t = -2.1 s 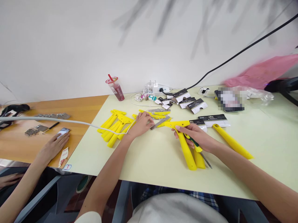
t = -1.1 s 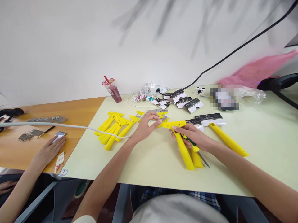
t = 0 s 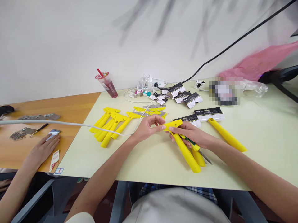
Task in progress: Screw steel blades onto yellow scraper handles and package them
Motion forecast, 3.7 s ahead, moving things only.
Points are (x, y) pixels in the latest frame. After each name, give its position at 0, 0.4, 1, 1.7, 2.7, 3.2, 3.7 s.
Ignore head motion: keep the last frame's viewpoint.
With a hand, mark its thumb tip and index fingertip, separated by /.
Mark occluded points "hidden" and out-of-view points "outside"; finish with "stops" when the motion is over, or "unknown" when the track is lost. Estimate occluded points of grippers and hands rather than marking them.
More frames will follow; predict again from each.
left hand: (169, 128)/(164, 124) (167, 126)/(165, 123) (158, 114)/(158, 114) (152, 121)/(151, 121) (166, 114)/(166, 113) (167, 112)/(166, 112) (165, 111)/(166, 110)
right hand: (168, 128)/(173, 140) (168, 128)/(173, 140) (167, 128)/(172, 138) (168, 128)/(169, 135) (169, 129)/(169, 134) (169, 128)/(172, 138) (169, 131)/(171, 136)

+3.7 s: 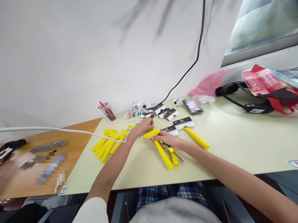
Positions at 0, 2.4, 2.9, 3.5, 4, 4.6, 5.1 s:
yellow scraper handle: (160, 147) (160, 148) (160, 149) (161, 149) (162, 150) (167, 156) (161, 150)
left hand: (152, 126)/(152, 126) (157, 119)/(157, 121) (156, 130)/(154, 132) (158, 132)/(155, 134) (157, 134)/(156, 132) (157, 142)/(157, 137) (152, 130)/(153, 129)
right hand: (150, 139)/(153, 143) (150, 138)/(154, 146) (150, 141)/(153, 144) (150, 139)/(154, 143) (150, 141)/(154, 146) (151, 150)/(159, 156) (149, 139)/(154, 146)

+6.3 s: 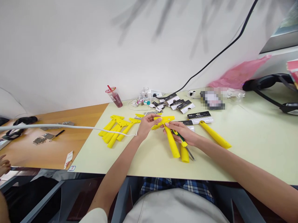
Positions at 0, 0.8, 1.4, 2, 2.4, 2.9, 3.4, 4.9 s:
yellow scraper handle: (169, 136) (170, 132) (169, 130) (167, 123) (143, 119) (140, 122) (140, 123) (143, 125)
green and yellow screwdriver: (183, 141) (182, 139) (182, 139) (182, 139) (185, 123) (171, 115) (163, 110) (165, 103)
left hand: (163, 120)/(160, 117) (170, 125)/(170, 115) (172, 126)/(172, 115) (166, 127)/(173, 115) (147, 117)/(142, 109) (142, 116)/(139, 110) (142, 117)/(140, 111) (147, 124)/(146, 116)
right hand: (165, 124)/(163, 131) (168, 119)/(169, 127) (168, 120)/(168, 125) (166, 123)/(166, 125) (168, 104)/(175, 111) (153, 123)/(153, 122) (160, 114)/(160, 115) (156, 111)/(157, 111)

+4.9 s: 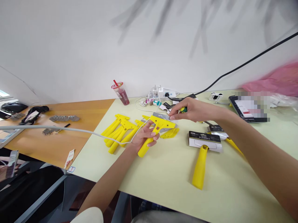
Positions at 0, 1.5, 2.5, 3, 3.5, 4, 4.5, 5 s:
yellow scraper handle: (151, 135) (151, 136) (151, 136) (151, 136) (143, 128) (142, 127) (143, 127) (149, 133)
green and yellow screwdriver: (183, 110) (177, 114) (180, 113) (180, 113) (180, 107) (159, 123) (159, 123) (171, 111)
steel scraper blade: (161, 116) (159, 116) (161, 117) (162, 117) (148, 109) (144, 109) (145, 109) (157, 115)
left hand: (156, 135)/(155, 123) (157, 133)/(156, 122) (156, 132)/(155, 121) (156, 132)/(155, 122) (146, 122)/(143, 112) (144, 120)/(140, 113) (144, 120)/(141, 111) (154, 126)/(151, 119)
right hand: (169, 120)/(170, 119) (165, 119)/(170, 122) (169, 120)/(167, 122) (169, 120)/(167, 122) (172, 103)/(172, 98) (154, 123)/(158, 120) (154, 124)/(156, 121) (166, 109)/(169, 104)

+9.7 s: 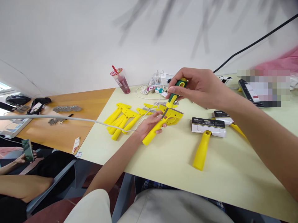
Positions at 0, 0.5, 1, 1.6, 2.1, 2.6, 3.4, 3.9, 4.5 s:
green and yellow screwdriver: (174, 95) (174, 95) (174, 95) (173, 95) (172, 96) (173, 94) (168, 93) (172, 85) (170, 90)
steel scraper blade: (173, 108) (173, 108) (172, 108) (171, 107) (170, 106) (170, 105) (159, 101) (161, 102) (162, 102)
left hand: (163, 117)/(162, 113) (162, 118)/(161, 113) (161, 117)/(161, 113) (160, 116)/(160, 112) (159, 115)/(159, 110) (154, 110)/(158, 109) (148, 114)/(150, 112) (59, 144)/(64, 138) (119, 121)/(104, 138)
right hand: (167, 93)/(169, 90) (168, 92)/(169, 89) (168, 92)/(170, 89) (167, 93)/(169, 90) (167, 94)/(170, 91) (167, 91)/(170, 89) (163, 93)/(168, 88) (168, 85)/(173, 78) (166, 91)/(168, 86)

